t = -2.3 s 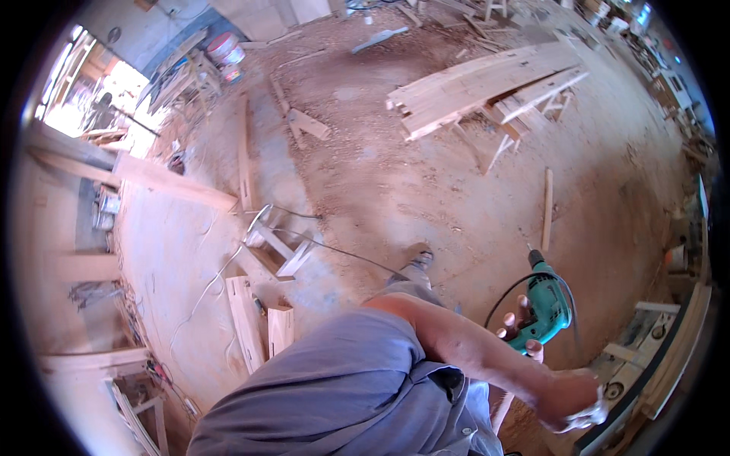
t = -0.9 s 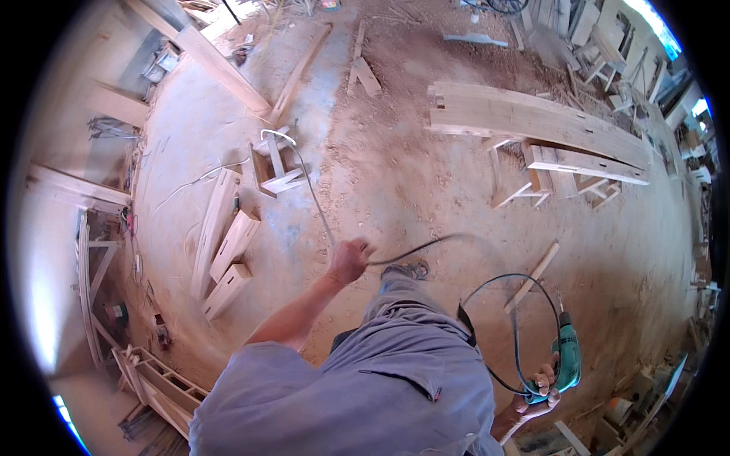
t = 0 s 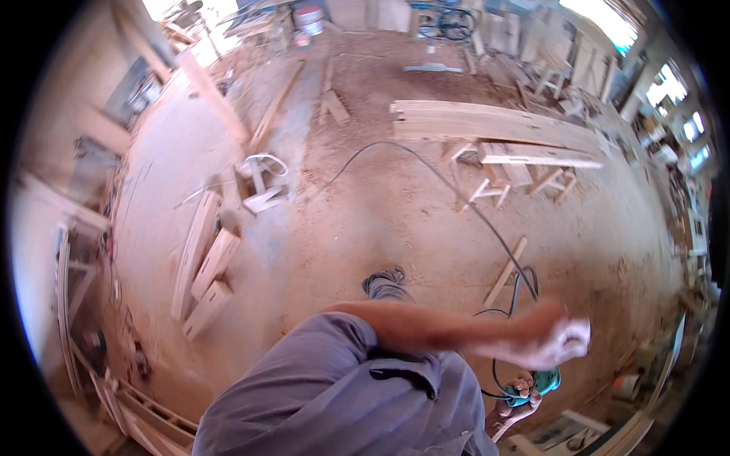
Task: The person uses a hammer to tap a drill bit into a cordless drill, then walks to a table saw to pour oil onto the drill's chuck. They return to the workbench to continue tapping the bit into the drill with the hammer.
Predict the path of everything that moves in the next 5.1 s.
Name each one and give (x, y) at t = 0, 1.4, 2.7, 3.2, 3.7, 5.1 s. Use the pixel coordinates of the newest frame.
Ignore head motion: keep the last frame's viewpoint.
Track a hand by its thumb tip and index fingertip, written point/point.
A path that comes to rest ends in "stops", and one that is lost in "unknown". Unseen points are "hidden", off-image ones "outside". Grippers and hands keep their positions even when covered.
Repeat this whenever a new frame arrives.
green electric drill: (543, 380) outside outside outside stops
black power cord: (485, 219) hidden hidden outside stops
left hand: (579, 350)/(570, 345) outside outside outside outside outside
right hand: (538, 395)/(541, 372) (464, 438)/(469, 450) outside outside outside outside

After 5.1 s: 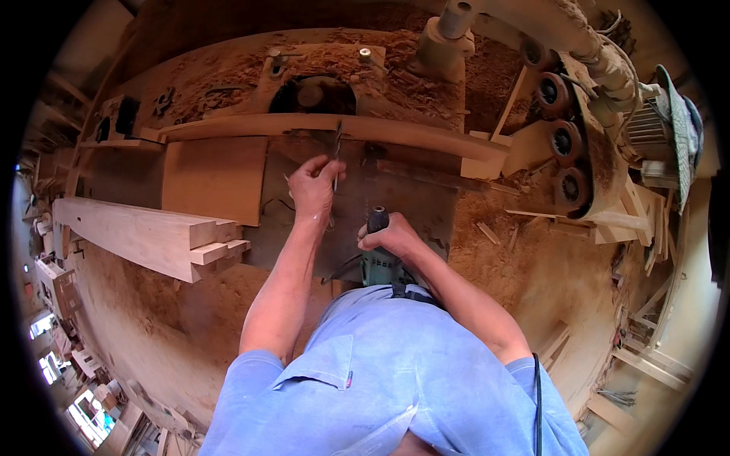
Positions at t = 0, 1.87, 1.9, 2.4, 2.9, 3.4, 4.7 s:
green electric drill: (380, 260) (383, 255) (383, 256) (393, 256) (394, 260) (395, 258) (392, 253)
large twist drill bit: (338, 154) (345, 168) stops
wooden-handled hammer: (420, 173) (409, 180) (408, 180) (448, 214) (437, 226) (440, 236) hidden
left hand: (335, 163)/(333, 158) (379, 215)/(357, 194) (379, 215)/(356, 194) (395, 219)/(372, 190) (401, 215)/(369, 187) (395, 215)/(369, 192) (371, 205)/(366, 191)
right hand: (363, 244)/(365, 239) (433, 188)/(426, 164) (432, 190)/(426, 167) (456, 238)/(461, 227) (449, 245)/(453, 233) (448, 254)/(454, 245) unknown

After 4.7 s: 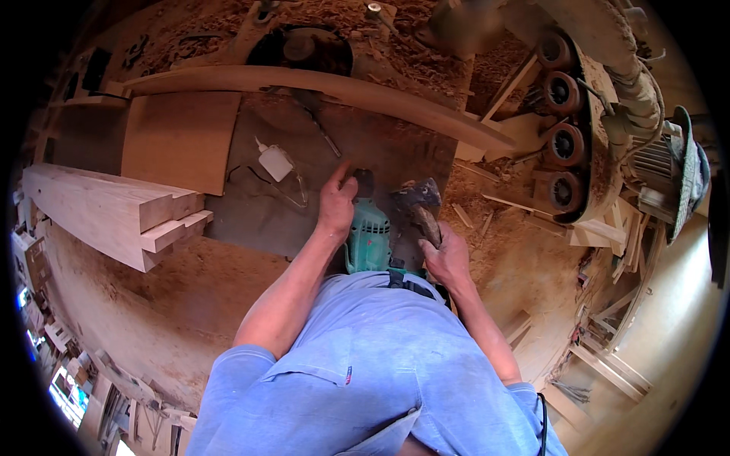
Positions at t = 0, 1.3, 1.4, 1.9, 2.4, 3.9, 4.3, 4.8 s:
wooden-handled hammer: hidden (426, 227) (426, 227) (413, 216) (409, 208) stops

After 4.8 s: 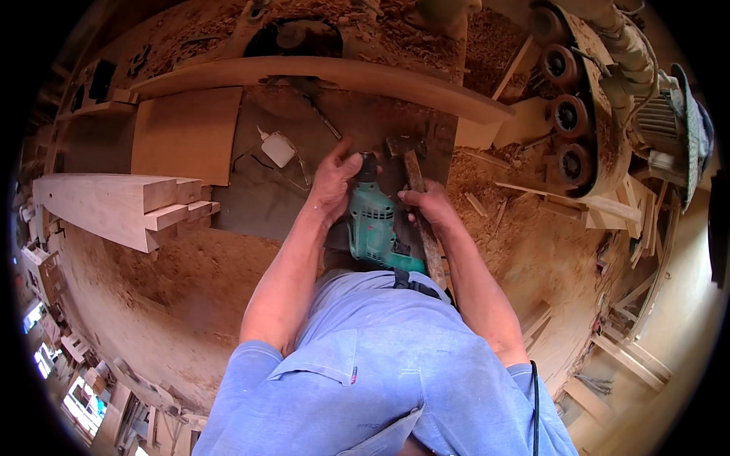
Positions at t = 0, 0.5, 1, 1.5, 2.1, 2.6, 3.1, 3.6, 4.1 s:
green electric drill: (372, 221) (369, 217) (366, 237) (353, 248) (352, 255) (375, 288) (367, 356) (408, 408) (403, 394)
left hand: (364, 156)/(359, 142) (364, 161)/(347, 142) (379, 203)/(375, 155) (371, 167)/(404, 175) (397, 180)/(403, 192) (387, 316)/(404, 248) (370, 368)/(382, 343) (438, 426)/(445, 423) (447, 405)/(454, 394)
right hand: (400, 194)/(403, 192) (361, 218)/(376, 188) (363, 219)/(365, 208) (346, 248)/(353, 229) (337, 252)/(347, 242) (347, 285)/(361, 272) (346, 357)/(358, 343) (389, 382)/(401, 383) (393, 372)/(400, 371)

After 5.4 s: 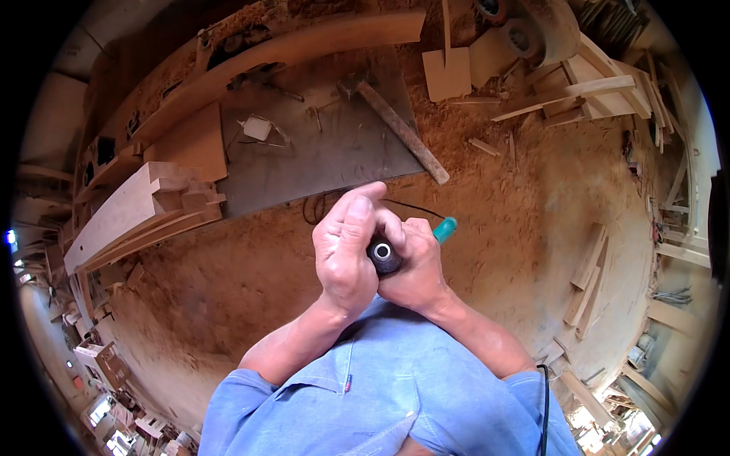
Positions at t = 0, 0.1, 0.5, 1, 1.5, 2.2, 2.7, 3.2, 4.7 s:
green electric drill: (386, 259) (384, 261) (397, 269) (393, 266) (335, 230) (309, 206) (330, 210) (347, 212) (337, 162)
wooden-handled hammer: (395, 124) (395, 124) (395, 124) (395, 124) (395, 124) (395, 124) (395, 124) (395, 124) (466, 158)
small thin drill bit: (317, 117) (317, 117) (317, 117) (317, 117) (317, 117) (310, 126) (321, 144) (345, 149) (325, 95)
left hand: (354, 204)/(385, 181) (360, 212)/(390, 190) (376, 224)/(422, 188) (347, 264)/(364, 210) (355, 254)/(334, 201) (323, 226)/(311, 188) (346, 233)/(331, 189) (364, 235)/(343, 195) (348, 165)/(348, 160)
right hand: (372, 259)/(382, 255) (372, 266)/(383, 262) (392, 281)/(399, 269) (374, 275)/(374, 262) (327, 175)/(320, 164) (308, 124)/(300, 118) (322, 143)/(318, 144) (346, 141)/(348, 144) (458, 170)/(461, 156)

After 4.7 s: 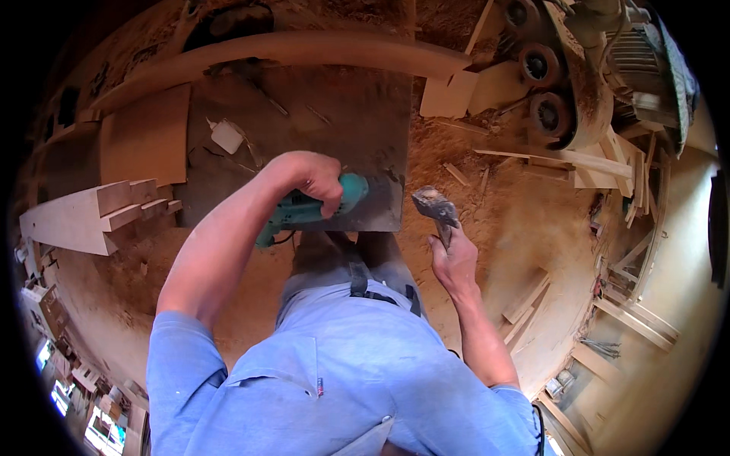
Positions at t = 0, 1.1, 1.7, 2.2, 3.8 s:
green electric drill: (310, 203) (287, 186) (286, 185) (286, 182) (290, 173)
wooden-handled hammer: (444, 230) (435, 173) (438, 177) (435, 167) (437, 168)
left hand: (322, 215)/(322, 200) (339, 196)/(342, 159) (338, 195)/(342, 163) (338, 193)/(344, 159) (342, 188)/(351, 153)
right hand: (432, 238)/(440, 225) (436, 187)/(433, 176) (437, 195)/(438, 184) (441, 186)/(439, 175) (448, 189)/(444, 178)

